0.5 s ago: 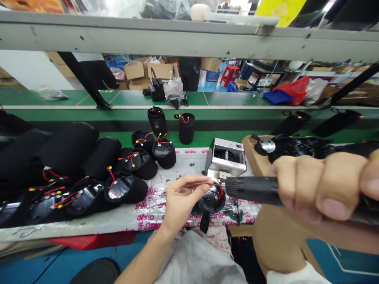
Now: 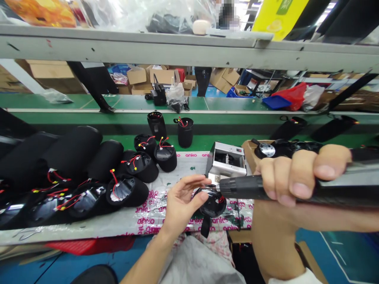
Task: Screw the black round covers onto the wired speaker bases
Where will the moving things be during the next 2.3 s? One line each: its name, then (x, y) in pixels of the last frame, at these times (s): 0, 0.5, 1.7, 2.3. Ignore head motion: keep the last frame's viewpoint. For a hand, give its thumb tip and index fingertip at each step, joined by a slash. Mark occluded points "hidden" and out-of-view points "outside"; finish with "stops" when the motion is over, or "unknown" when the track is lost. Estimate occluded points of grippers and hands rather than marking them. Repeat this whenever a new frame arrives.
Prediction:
black electric screwdriver: hidden (283, 182) (247, 170) hidden
left hand: (208, 192)/(202, 178) (204, 199)/(206, 184) (203, 197)/(206, 185) (221, 219)/(200, 185)

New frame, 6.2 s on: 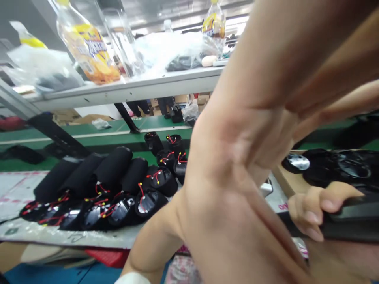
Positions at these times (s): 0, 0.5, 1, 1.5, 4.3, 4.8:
black electric screwdriver: hidden hidden (271, 189) (307, 213) hidden hidden
black cylindrical wired speaker: hidden hidden (239, 193) (227, 217) (196, 139) (189, 144)

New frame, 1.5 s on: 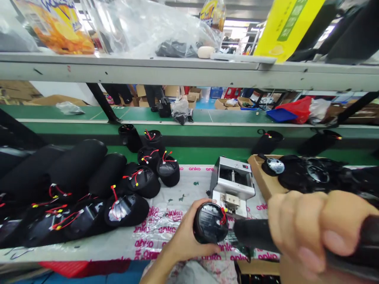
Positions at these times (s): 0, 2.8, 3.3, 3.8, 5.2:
black electric screwdriver: (308, 241) hidden hidden (269, 241) hidden
black cylindrical wired speaker: (211, 224) (185, 139) (177, 145) stops
black cylindrical wired speaker: (154, 140) (154, 140) hidden hidden (205, 223)
left hand: (220, 254)/(208, 201) (186, 138)/(182, 134) unknown

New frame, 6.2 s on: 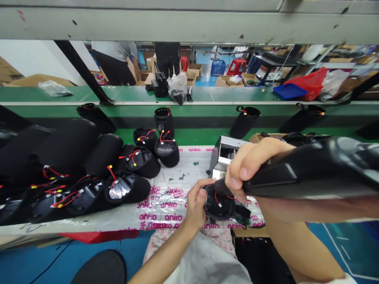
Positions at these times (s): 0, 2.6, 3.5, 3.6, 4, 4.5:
black electric screwdriver: (302, 174) (324, 196) (282, 170) (276, 165) (271, 162) (324, 185)
black cylindrical wired speaker: (219, 201) (219, 202) (217, 200) (216, 200) (216, 204) (207, 200)
left hand: (202, 187)/(215, 185) (207, 194)/(210, 188) (207, 196)/(210, 185) (209, 201)/(209, 185) (229, 218)/(206, 185) (220, 219)/(196, 184)

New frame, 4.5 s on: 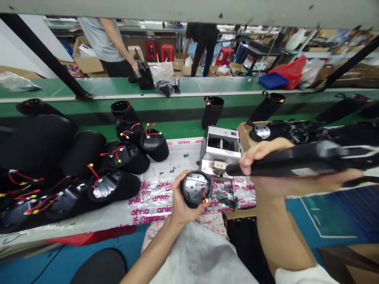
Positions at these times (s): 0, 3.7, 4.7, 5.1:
black electric screwdriver: (293, 162) (266, 194) (241, 186) (235, 185)
left hand: (209, 205)/(185, 174) (188, 203)/(193, 182) (192, 205)/(195, 182) (192, 205)/(195, 183)
right hand: outside/(258, 157) (318, 188)/(278, 211) (245, 176)/(213, 196) (235, 178)/(209, 199)

